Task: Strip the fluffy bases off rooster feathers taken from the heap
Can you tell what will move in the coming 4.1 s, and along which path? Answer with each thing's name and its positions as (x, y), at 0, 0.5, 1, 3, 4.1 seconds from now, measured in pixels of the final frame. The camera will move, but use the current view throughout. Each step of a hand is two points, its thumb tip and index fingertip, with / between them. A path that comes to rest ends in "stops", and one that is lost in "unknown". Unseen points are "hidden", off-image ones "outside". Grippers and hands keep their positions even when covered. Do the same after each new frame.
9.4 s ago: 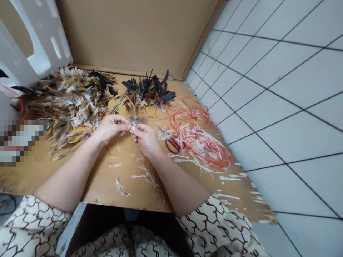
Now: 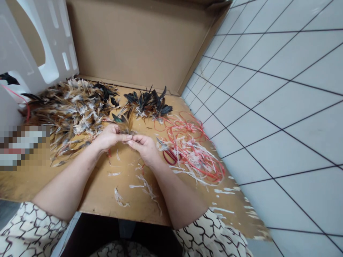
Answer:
bunch of brown rooster feathers: (126, 124) (137, 122) (139, 125) (138, 122) (135, 120)
left hand: (137, 139)/(127, 139) (141, 139)/(134, 136) (140, 142)/(133, 141) (137, 137)/(134, 136) (133, 135)/(131, 134)
right hand: (126, 141)/(129, 144) (132, 136)/(134, 142) (133, 138)/(134, 135) (190, 135)/(187, 137) (191, 133)/(191, 135)

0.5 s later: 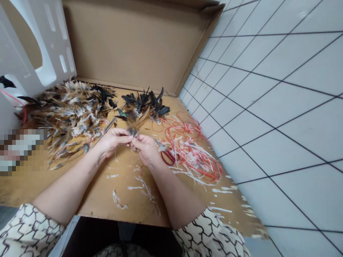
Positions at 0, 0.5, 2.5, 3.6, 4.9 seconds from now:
white string: hidden hidden hidden (181, 137) (134, 147)
left hand: (138, 141)/(132, 138) (137, 143)/(131, 142) (134, 138)/(131, 138) (130, 136)/(128, 135) (131, 142)/(131, 138)
right hand: (129, 138)/(132, 143) (130, 139)/(131, 137) (187, 135)/(184, 138) (187, 133)/(187, 136) (116, 171)/(117, 177)

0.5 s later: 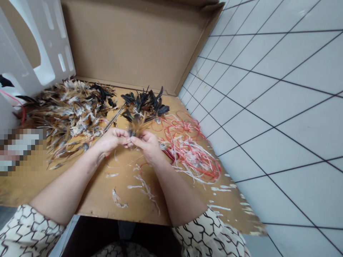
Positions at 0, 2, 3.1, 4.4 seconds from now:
white string: hidden hidden (181, 136) (134, 146)
left hand: (137, 142)/(130, 141) (134, 137)/(130, 137) (130, 135)/(128, 134) (131, 141)/(130, 137)
right hand: (129, 138)/(131, 136) (186, 134)/(183, 136) (186, 132)/(186, 134) (115, 170)/(117, 176)

